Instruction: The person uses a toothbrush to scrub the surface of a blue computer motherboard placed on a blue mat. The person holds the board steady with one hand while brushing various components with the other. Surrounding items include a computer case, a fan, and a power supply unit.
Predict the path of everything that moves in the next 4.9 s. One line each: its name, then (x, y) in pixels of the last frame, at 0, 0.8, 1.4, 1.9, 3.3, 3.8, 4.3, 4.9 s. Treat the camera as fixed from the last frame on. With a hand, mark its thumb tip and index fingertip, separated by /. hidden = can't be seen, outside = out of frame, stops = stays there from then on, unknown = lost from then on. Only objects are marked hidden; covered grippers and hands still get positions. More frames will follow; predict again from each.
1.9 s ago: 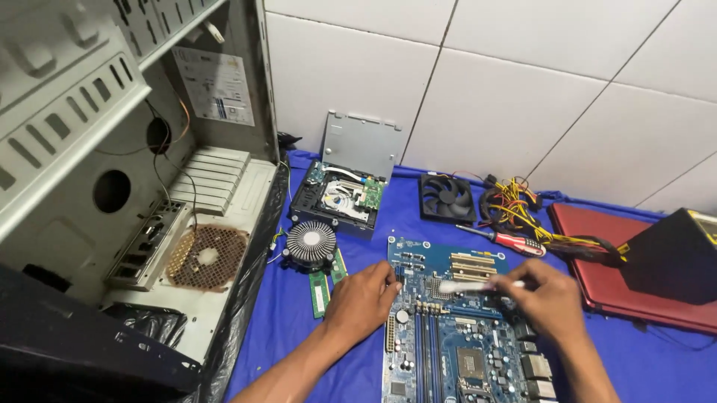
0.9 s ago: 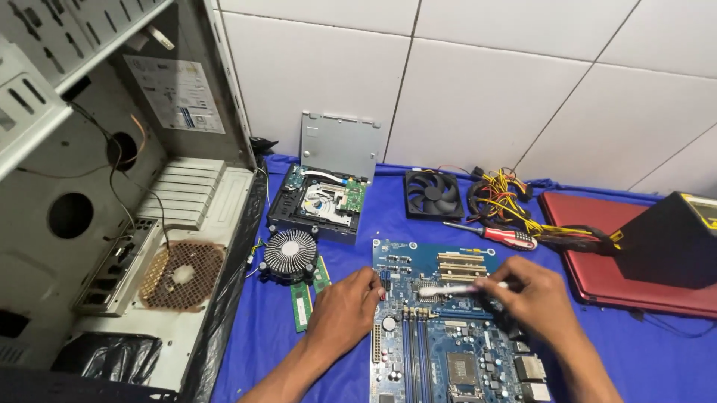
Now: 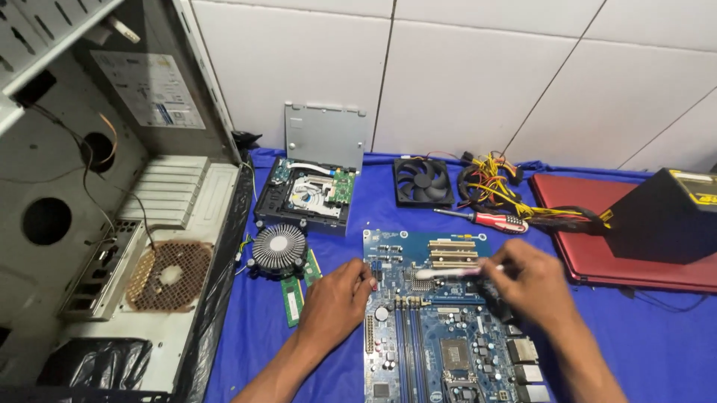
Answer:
right hand: (481, 265)/(497, 270) (491, 262)/(506, 273) (495, 257)/(510, 267) (488, 260)/(497, 260) (476, 271)/(479, 270) (482, 266)/(486, 264) (496, 257)/(498, 255) (495, 262)/(498, 260)

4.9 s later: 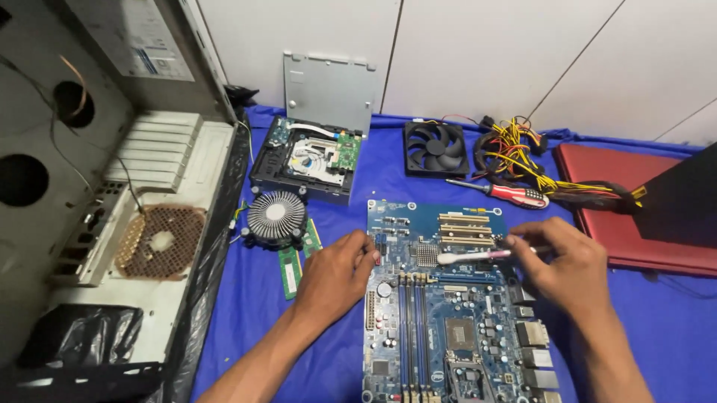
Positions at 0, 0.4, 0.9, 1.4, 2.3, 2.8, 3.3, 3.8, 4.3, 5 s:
white and pink toothbrush: (481, 255) (462, 255) (467, 263) (464, 270) (413, 298) (402, 322) (416, 300) (463, 249) (473, 265) (472, 257)
right hand: (510, 239)/(514, 237) (483, 250)/(487, 245) (494, 251)/(497, 250) (490, 253)/(491, 253) (438, 281)/(438, 278) (432, 314)/(421, 298) (443, 294)/(441, 293) (498, 250)/(506, 251) (496, 252)/(513, 255) (494, 245)/(504, 244)

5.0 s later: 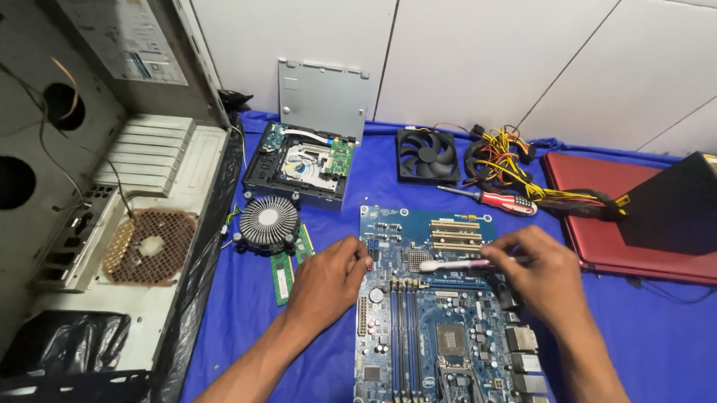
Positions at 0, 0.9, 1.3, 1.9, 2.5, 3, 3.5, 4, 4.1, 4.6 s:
white and pink toothbrush: (463, 264) (454, 258) (451, 264) (458, 260) (457, 262) (453, 259) (476, 253) (459, 263) (472, 255) (464, 257)
right hand: (485, 252)/(494, 252) (474, 261)/(483, 262) (470, 263)/(480, 267) (478, 259)/(487, 263) (483, 260)/(490, 265) (479, 255)/(487, 260) (496, 256)/(509, 258) (478, 264)/(483, 261) (492, 257)/(500, 255) (485, 262)/(495, 261)

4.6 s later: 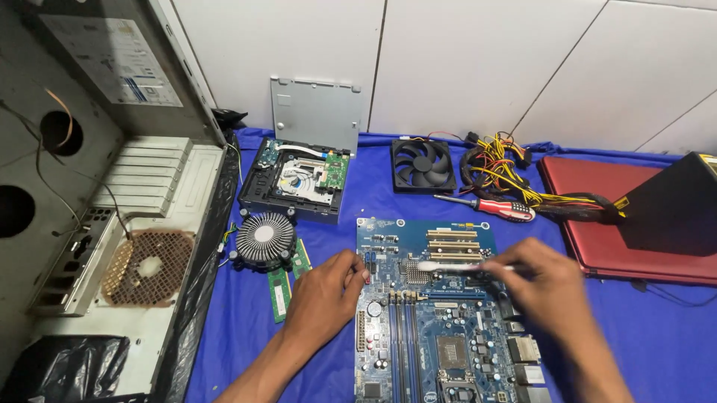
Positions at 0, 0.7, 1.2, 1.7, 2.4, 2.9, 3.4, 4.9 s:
white and pink toothbrush: (462, 266) (465, 265) (445, 284) (465, 268) (446, 278) (461, 271) (463, 269) (448, 271)
right hand: (483, 270)/(493, 269) (490, 269)/(497, 269) (468, 281)/(477, 283) (486, 268)/(489, 266) (467, 277)/(473, 278) (486, 267)/(490, 266) (489, 263)/(491, 265) (478, 270)/(479, 247)

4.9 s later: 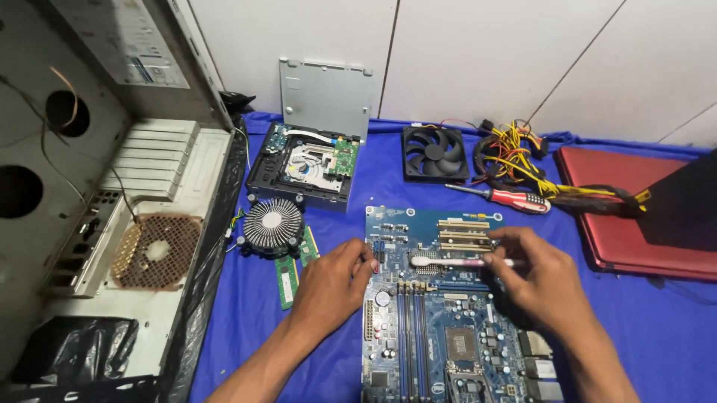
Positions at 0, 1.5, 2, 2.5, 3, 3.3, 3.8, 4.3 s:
white and pink toothbrush: (457, 262) (471, 256) (470, 263) (465, 263) (464, 256) (462, 260) (458, 272) (457, 283)
right hand: (489, 261)/(490, 239) (494, 268)/(493, 260) (486, 269)/(494, 266) (483, 268)/(492, 267) (485, 262)/(492, 261) (482, 267)/(491, 265) (479, 273)/(485, 273) (478, 281)/(486, 281)

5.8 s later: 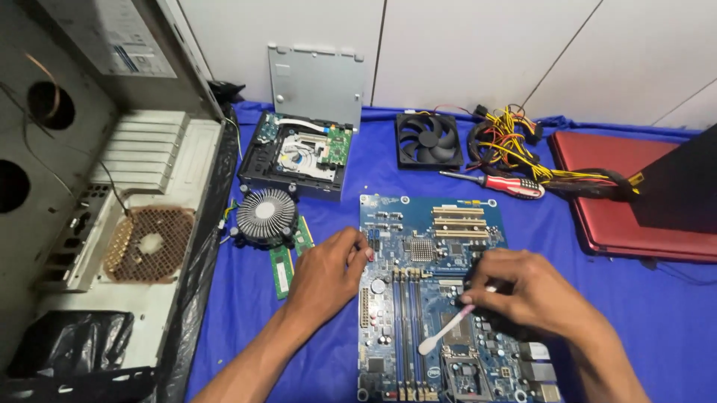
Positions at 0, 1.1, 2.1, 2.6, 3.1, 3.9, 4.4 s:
white and pink toothbrush: (455, 321) (443, 296) (421, 299) (413, 296) (413, 300) (432, 293) (440, 275)
right hand: (463, 301)/(472, 302) (450, 265)/(475, 271) (431, 290)/(454, 282) (431, 296)/(453, 291) (433, 299)/(455, 295) (451, 296)/(472, 289) (458, 274)/(479, 267)

